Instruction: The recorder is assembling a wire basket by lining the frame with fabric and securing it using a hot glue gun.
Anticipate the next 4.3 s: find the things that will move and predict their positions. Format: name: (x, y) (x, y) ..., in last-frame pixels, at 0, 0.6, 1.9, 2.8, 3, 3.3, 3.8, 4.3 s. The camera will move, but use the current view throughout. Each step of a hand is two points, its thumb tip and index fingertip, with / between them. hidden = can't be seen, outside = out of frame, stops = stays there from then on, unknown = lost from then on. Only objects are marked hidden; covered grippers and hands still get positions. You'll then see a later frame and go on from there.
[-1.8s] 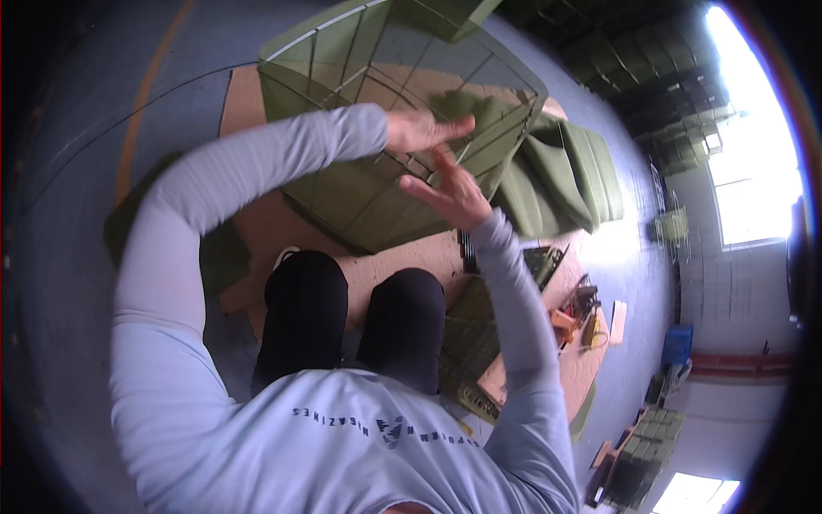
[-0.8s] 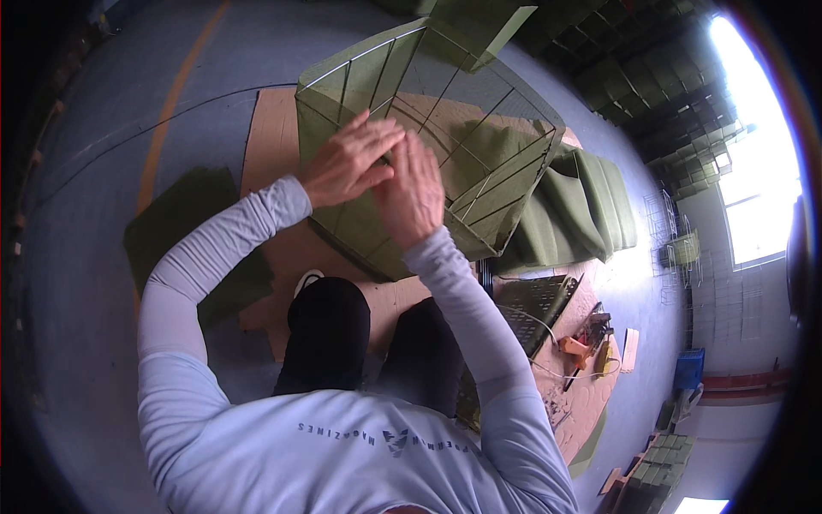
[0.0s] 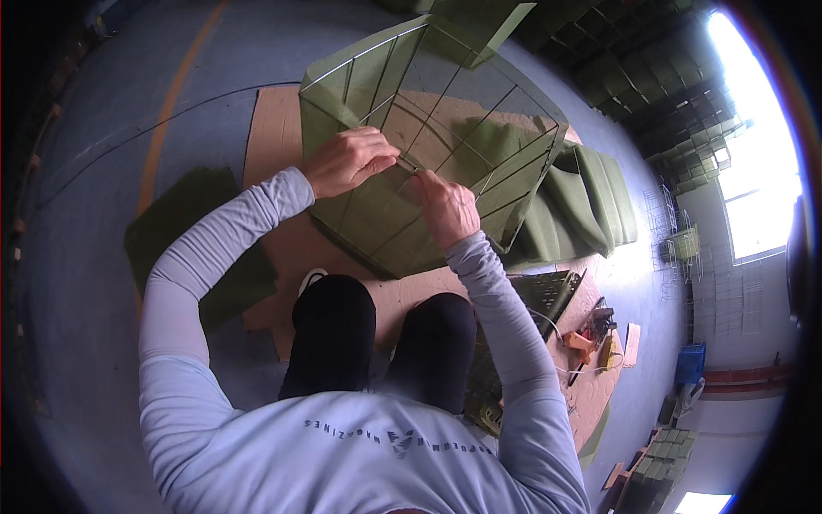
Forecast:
wire basket frame covered in green mesh fabric: (430, 141) (434, 138) (439, 147) (438, 155) (439, 149) (449, 150) (438, 160) (436, 150)
left hand: (393, 157)/(395, 148) (379, 140)/(364, 145) (430, 215)/(432, 177) (483, 230)/(441, 211) (494, 205)/(441, 212) (476, 230)/(474, 198) (505, 231)/(450, 222) (450, 216)/(436, 188)
right hand: (421, 181)/(427, 178) (440, 209)/(450, 209) (443, 211)/(463, 187) (446, 257)/(478, 215) (435, 243)/(456, 198) (510, 237)/(519, 208) (483, 234)/(485, 235) (454, 215)/(453, 191)

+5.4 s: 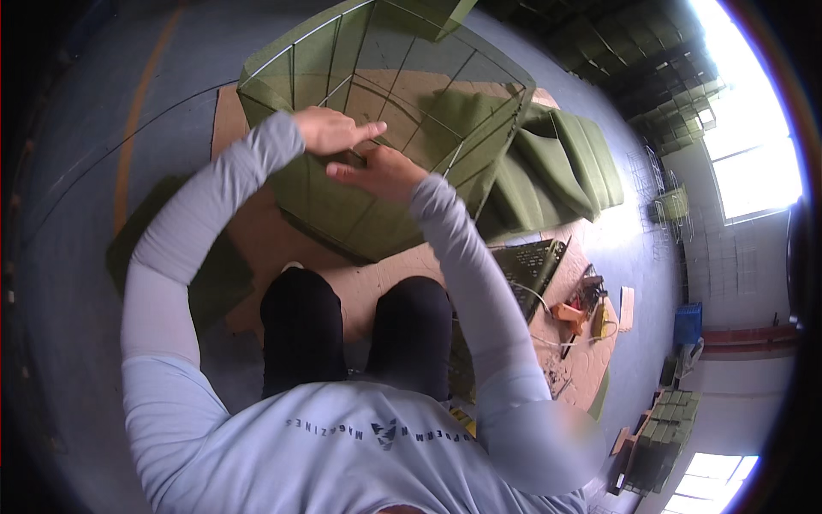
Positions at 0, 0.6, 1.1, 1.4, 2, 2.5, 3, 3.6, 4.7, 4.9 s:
wire basket frame covered in green mesh fabric: (385, 122) (395, 121) (395, 124) (366, 113) (360, 99) (364, 105) (371, 116) (379, 111) stops
left hand: (390, 132)/(347, 153) (431, 203)/(390, 188) (423, 192)/(386, 176) (286, 101)/(291, 110) (358, 191)/(360, 162) (381, 206)/(346, 171) (382, 200)/(354, 140) (408, 144)/(362, 180) (422, 185)/(399, 145) (433, 170)/(394, 163)
right hand: (344, 166)/(361, 172) (411, 214)/(433, 202) (431, 222)/(441, 199) (282, 204)/(293, 169) (366, 183)/(364, 146) (373, 200)/(356, 171) (388, 170)/(398, 128) (379, 183)/(368, 164) (420, 152)/(420, 133) (406, 157)/(422, 163)

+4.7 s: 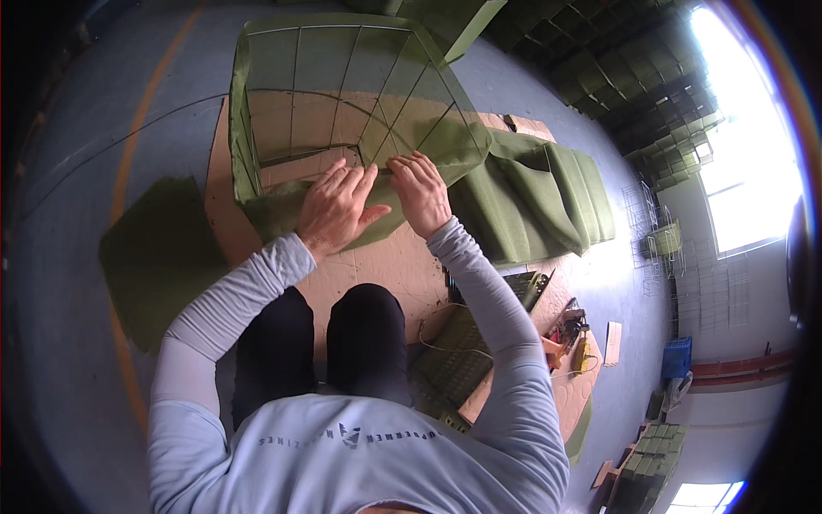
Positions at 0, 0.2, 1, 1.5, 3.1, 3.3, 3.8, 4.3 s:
wire basket frame covered in green mesh fabric: (353, 126) (353, 129) (347, 133) (337, 141) (341, 133) (348, 133) (351, 129) (345, 126)
left hand: (392, 207)/(373, 166) (402, 192)/(368, 184) (349, 201)/(318, 191) (307, 188)/(288, 144) (291, 195)/(276, 197) (288, 195)/(276, 193) (282, 200)/(276, 194) (265, 205)/(258, 199)
right hand: (393, 174)/(394, 156) (380, 180)/(398, 186) (335, 186)/(345, 177) (297, 183)/(298, 160) (356, 182)/(354, 173) (381, 186)/(380, 176) (424, 178)/(423, 169) (441, 174)/(438, 165)

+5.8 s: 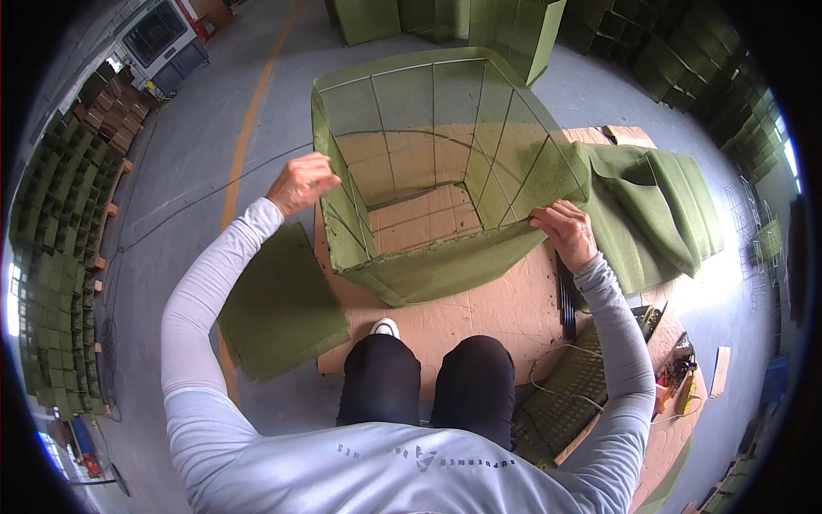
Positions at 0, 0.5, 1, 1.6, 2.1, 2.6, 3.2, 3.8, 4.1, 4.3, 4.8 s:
wire basket frame covered in green mesh fabric: (439, 173) (442, 175) (441, 178) (439, 183) (439, 182) (431, 177) (434, 167) (441, 161) (456, 150) (469, 171) (509, 189)
left hand: (343, 183)/(321, 183) (328, 154)/(314, 158) (326, 149)/(313, 151) (326, 146)/(309, 150) (402, 265)/(382, 259) (395, 256)/(379, 251) (333, 137)/(304, 125) (324, 104)/(326, 104) (380, 42)/(373, 32) (395, 35)/(387, 13) (386, 73)/(368, 46)
right hand: (535, 224)/(538, 215) (532, 224)/(535, 214) (547, 210)/(549, 205) (531, 220)/(533, 212) (495, 233)/(498, 225) (485, 232)/(485, 218) (557, 138)/(567, 117) (561, 132)/(565, 112) (571, 201)/(574, 171) (541, 258)/(535, 225) (547, 261)/(547, 241)

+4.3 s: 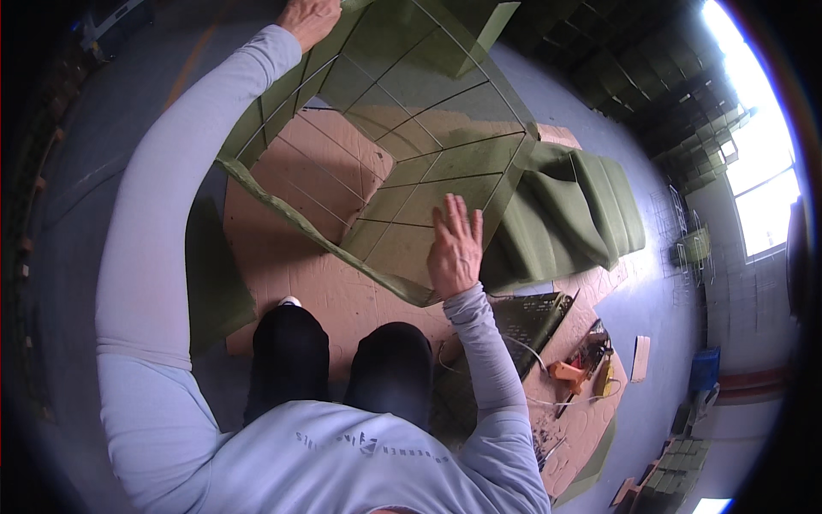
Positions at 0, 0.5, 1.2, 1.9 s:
wire basket frame covered in green mesh fabric: (379, 148) (417, 168) (412, 171) (414, 195)
left hand: (333, 10)/outside (314, 46)/(303, 18) (329, 23)/(331, 9) (338, 41)/(337, 25)
right hand: (445, 239)/(441, 205) (451, 242)/(453, 222) (489, 294)/(504, 278) (575, 353)/(574, 352)

